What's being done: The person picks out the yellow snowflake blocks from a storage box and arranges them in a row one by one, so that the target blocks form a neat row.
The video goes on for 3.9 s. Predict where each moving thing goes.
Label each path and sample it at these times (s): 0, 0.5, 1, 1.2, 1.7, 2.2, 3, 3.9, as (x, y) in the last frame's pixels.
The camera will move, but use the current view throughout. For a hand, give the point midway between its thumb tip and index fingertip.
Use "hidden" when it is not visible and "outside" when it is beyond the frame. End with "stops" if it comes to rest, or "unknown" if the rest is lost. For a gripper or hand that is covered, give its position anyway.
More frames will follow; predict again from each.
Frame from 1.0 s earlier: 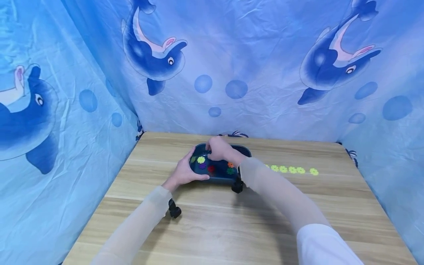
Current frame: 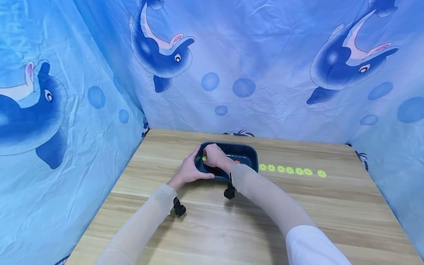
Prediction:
yellow snowflake block: (205, 158) (208, 156) (214, 151) (218, 149) (235, 142) (254, 142) (281, 147) (305, 154)
right hand: (199, 161) (201, 158) (207, 153) (211, 151) (229, 144) (249, 143) (276, 149) (300, 154)

